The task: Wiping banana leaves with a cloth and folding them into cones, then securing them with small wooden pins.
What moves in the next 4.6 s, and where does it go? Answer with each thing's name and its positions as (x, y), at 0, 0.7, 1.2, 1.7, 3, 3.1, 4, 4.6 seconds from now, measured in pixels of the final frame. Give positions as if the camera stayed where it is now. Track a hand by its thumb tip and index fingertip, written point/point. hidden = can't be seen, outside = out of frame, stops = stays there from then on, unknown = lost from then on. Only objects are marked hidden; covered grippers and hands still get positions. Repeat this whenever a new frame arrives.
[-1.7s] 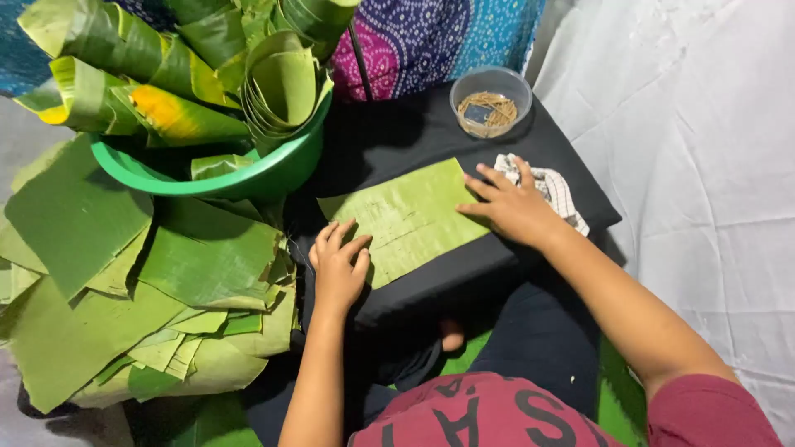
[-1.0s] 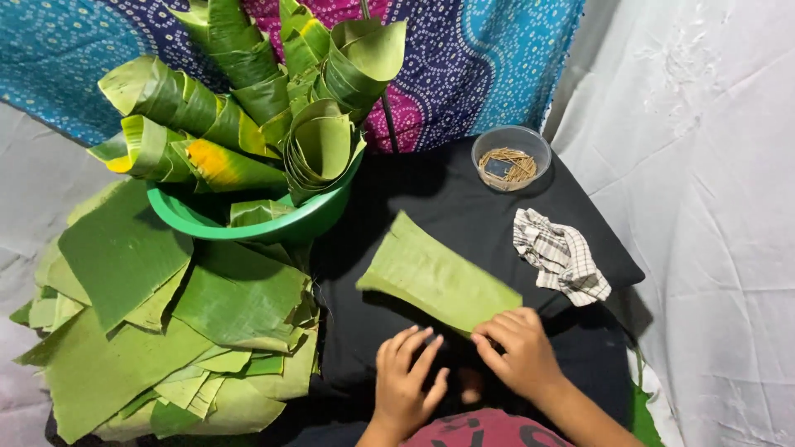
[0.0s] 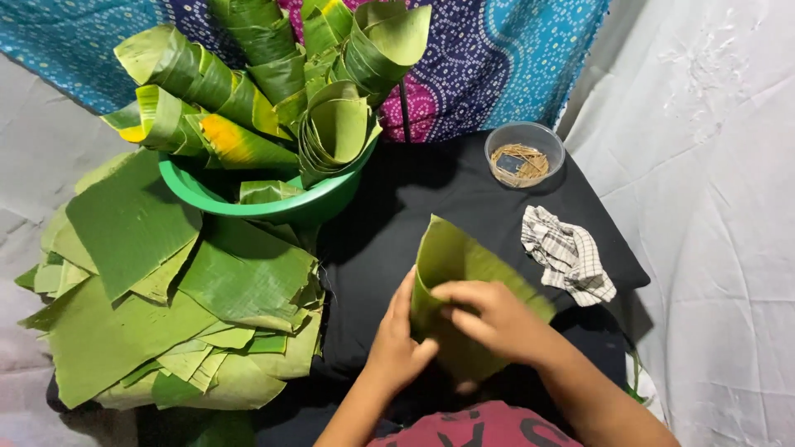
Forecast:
light green split banana leaf: (466, 292) (443, 327) (431, 323) (434, 344) (437, 313) (436, 314) (446, 300) (428, 308)
left hand: (431, 340)/(412, 274) (397, 349)/(410, 309) (402, 323)/(404, 294) (394, 352)/(404, 330) (398, 322)/(423, 291) (396, 313)/(417, 290) (430, 320)/(435, 301) (446, 341)/(398, 297)
right hand: (456, 318)/(435, 301) (468, 327)/(449, 319) (450, 318)/(455, 342) (451, 343)/(436, 337) (432, 309)/(440, 314) (448, 308)/(439, 297) (469, 321)/(470, 324) (446, 291)/(435, 262)

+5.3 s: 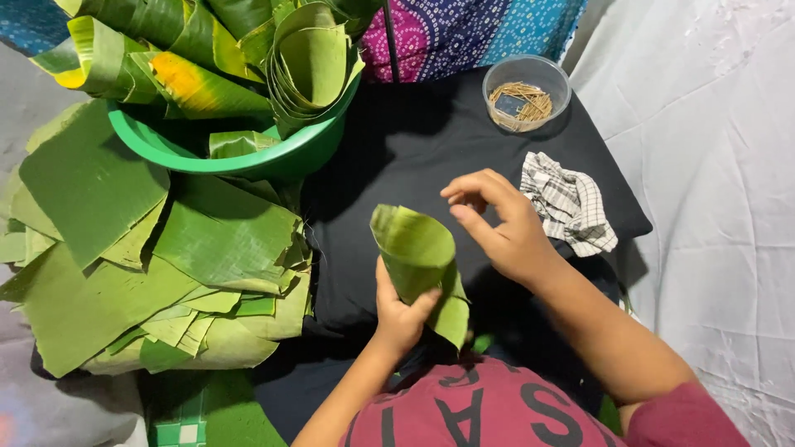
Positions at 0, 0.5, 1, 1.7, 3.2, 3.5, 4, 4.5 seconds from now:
light green split banana leaf: (419, 264) (420, 247) (404, 239) (443, 274) (446, 257) (446, 260) (420, 221) (442, 242)
left hand: (444, 294)/(399, 243) (397, 269)/(407, 225) (395, 253)/(395, 220) (449, 325)/(431, 244) (445, 312)/(425, 261) (408, 291)/(432, 280) (371, 274)/(416, 261) (399, 288)/(414, 255)
right hand: (450, 208)/(442, 197) (429, 275)/(436, 211) (436, 261)/(448, 201) (449, 239)/(451, 244) (464, 204)/(476, 204) (461, 204)/(472, 206) (481, 216)/(498, 170) (486, 229)/(476, 194)

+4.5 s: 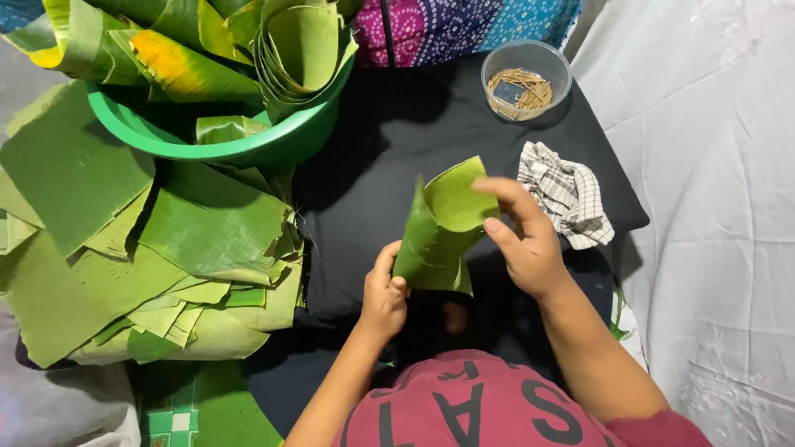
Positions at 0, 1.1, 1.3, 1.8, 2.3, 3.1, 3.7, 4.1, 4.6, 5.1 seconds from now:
light green split banana leaf: (441, 230) (429, 236) (448, 246) (430, 239) (416, 230) (419, 246) (443, 223) (444, 246) (444, 264) (433, 283)
left hand: (396, 277)/(413, 242) (380, 266)/(368, 228) (397, 278)/(400, 246) (404, 252)/(356, 219) (372, 254)/(369, 210) (383, 267)/(374, 235) (372, 259)/(382, 242) (381, 275)/(402, 269) (406, 291)/(410, 258) (399, 293)/(406, 251)
right hand: (487, 216)/(478, 180) (459, 205)/(461, 178) (436, 182)/(434, 150) (408, 213)/(405, 206) (425, 218)/(426, 200) (434, 234)/(431, 232) (446, 231)/(450, 198) (460, 242)/(456, 218) (443, 275)/(435, 251) (445, 258)/(448, 176)

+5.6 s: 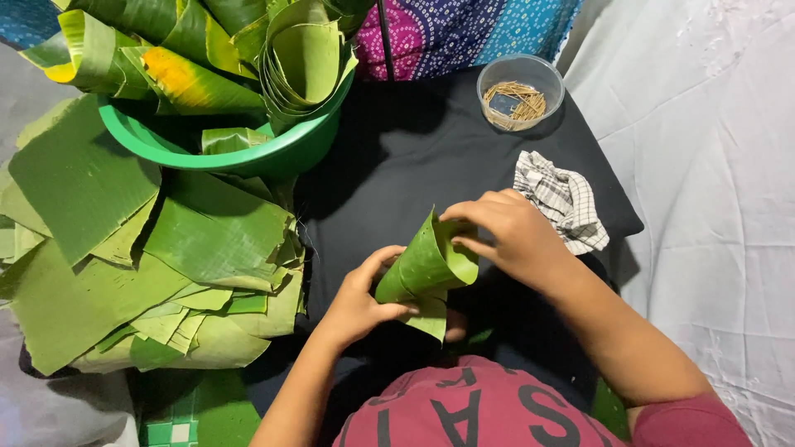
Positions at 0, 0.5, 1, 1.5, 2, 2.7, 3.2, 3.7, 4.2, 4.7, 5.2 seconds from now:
light green split banana leaf: (426, 267) (399, 217) (433, 203) (465, 152) (453, 145) (415, 163) (390, 185) (402, 184) (442, 214) (447, 252) (401, 248)
small wooden pin: hidden hidden hidden hidden hidden (503, 103) (435, 213) stops
left hand: (414, 314)/(407, 251) (398, 270)/(390, 225) (430, 242)/(415, 211) (452, 187)/(431, 160) (455, 176)/(437, 164) (422, 190)/(414, 186) (415, 221)/(406, 220) (419, 225)/(415, 223) (423, 227)/(422, 231) (425, 280)/(398, 265) (453, 318)/(451, 321)
right hand: (456, 240)/(446, 213) (456, 240)/(457, 210) (449, 259)/(452, 240) (531, 131)/(530, 126) (501, 130)/(501, 129) (504, 108)/(508, 100) (441, 215)/(458, 214) (446, 220)/(464, 230) (446, 209)/(464, 227) (451, 224)/(470, 239) (443, 237)/(444, 230)

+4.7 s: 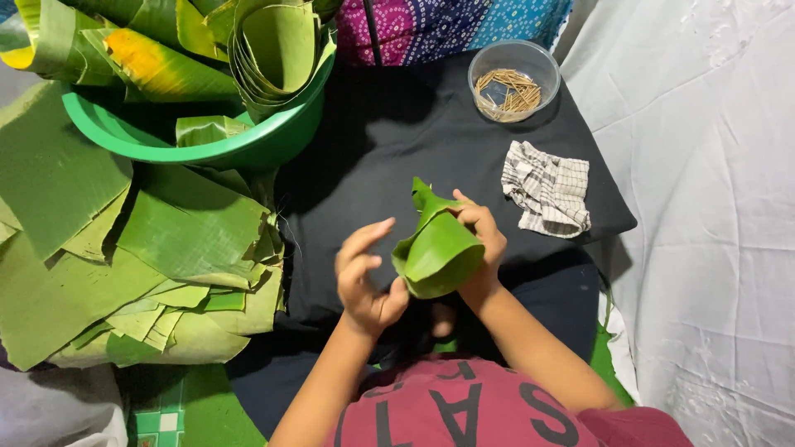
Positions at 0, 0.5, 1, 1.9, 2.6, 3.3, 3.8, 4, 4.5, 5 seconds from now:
light green split banana leaf: (435, 246) (388, 243) (385, 227) (400, 216) (374, 202) (377, 238) (326, 247) (170, 286) outside outside
left hand: (406, 278)/(378, 262) (435, 319)/(432, 322) (395, 246)/(375, 220) (401, 232)/(408, 227) (356, 232)/(343, 197) (371, 258)/(326, 204) (291, 261)/(241, 253) (148, 301)/(127, 289) outside outside
right hand: (438, 217)/(459, 233) (431, 230)/(432, 223) (429, 224)/(415, 221) (506, 110)/(500, 105) (386, 246)/(405, 188) (411, 273)/(420, 285) (438, 294)/(419, 282) (339, 286)/(318, 287) (139, 220)/(86, 221) (165, 171)/(121, 164)

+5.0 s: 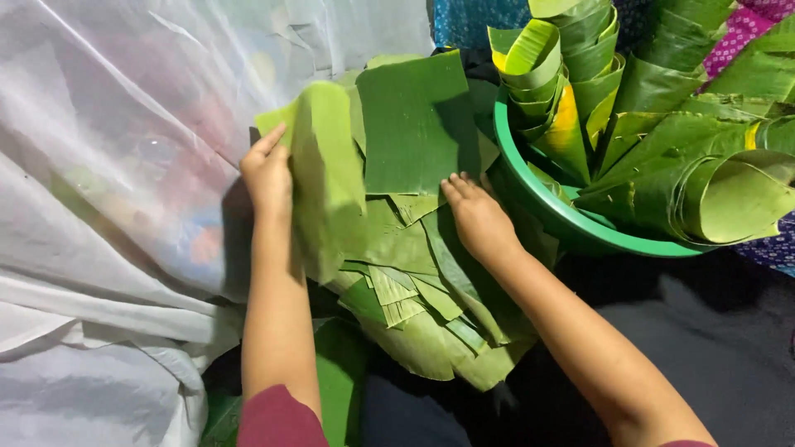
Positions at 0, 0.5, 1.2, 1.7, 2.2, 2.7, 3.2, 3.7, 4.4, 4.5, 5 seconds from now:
light green split banana leaf: (320, 174) (409, 172) (443, 148) stops
long glossy banana leaf: hidden hidden (386, 246) (376, 258) (365, 255) (437, 226) (387, 167) (353, 160) (549, 365) (610, 403) outside
broad olive green banana leaf: (388, 236) (388, 236) (388, 236) (388, 236) (379, 198) (294, 259) stops
left hand: (282, 153)/(278, 123) (346, 158)/(328, 120) (332, 252)/(311, 250) (327, 237)/(322, 244) (316, 267)/(253, 249) (348, 296)/(327, 269) (330, 305)/(298, 288) (338, 299)/(290, 292) (415, 303)/(433, 279) (477, 354)/(511, 324) (561, 360)/(578, 353)
right hand: (464, 204)/(446, 180) (372, 282)/(359, 241) (405, 194)/(403, 176) (381, 255)/(382, 234) (447, 192)/(441, 194) (448, 181)/(442, 169) (443, 123)/(482, 77) (384, 243)/(382, 215) (730, 387)/(726, 368) (774, 438)/(772, 421) outside

